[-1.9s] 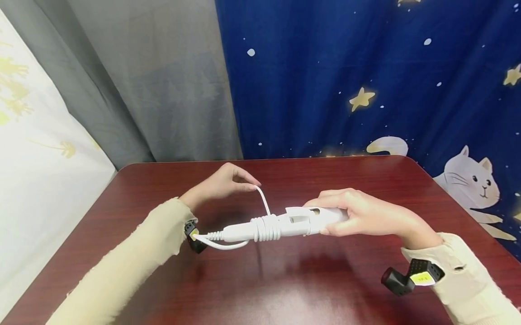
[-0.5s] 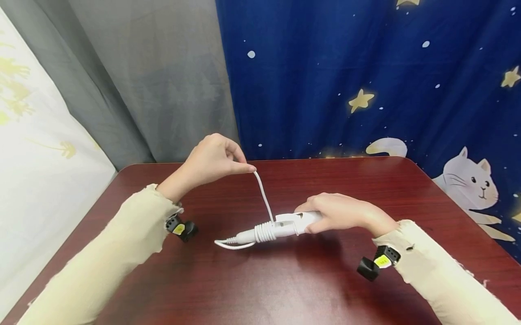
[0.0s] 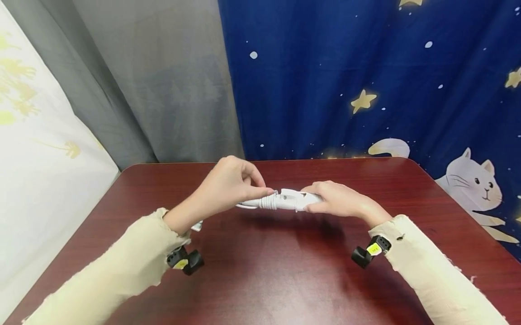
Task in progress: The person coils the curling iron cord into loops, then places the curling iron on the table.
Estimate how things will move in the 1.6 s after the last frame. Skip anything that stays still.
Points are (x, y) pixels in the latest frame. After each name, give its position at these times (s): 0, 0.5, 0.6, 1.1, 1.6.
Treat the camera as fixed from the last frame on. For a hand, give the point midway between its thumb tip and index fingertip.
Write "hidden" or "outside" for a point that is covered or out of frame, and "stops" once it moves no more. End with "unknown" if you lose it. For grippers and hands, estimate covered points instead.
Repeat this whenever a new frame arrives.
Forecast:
white curling iron with cord: (283, 201) (291, 167) (293, 161) (300, 149) (297, 159)
left hand: (263, 195) (266, 214) (264, 214) (260, 210) (263, 201)
right hand: (298, 204) (310, 175) (312, 171) (318, 158) (324, 166)

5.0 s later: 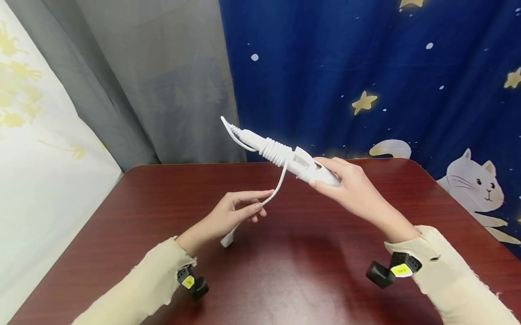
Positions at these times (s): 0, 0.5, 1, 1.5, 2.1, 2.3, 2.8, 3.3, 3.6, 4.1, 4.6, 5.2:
white curling iron with cord: (291, 159) (281, 196) (283, 213) (279, 226) (277, 206) (280, 194) (278, 193) (285, 180) (282, 183) (278, 217) (283, 217) hidden
left hand: (263, 200) (258, 203) (250, 194) (255, 189) (266, 199) (266, 196) (268, 200) (267, 204) (265, 219) (265, 223) (258, 209) unknown
right hand: (308, 171) (307, 200) (307, 213) (299, 223) (295, 208) (295, 198) (294, 194) (302, 187) (302, 191) (299, 216) (303, 216) unknown

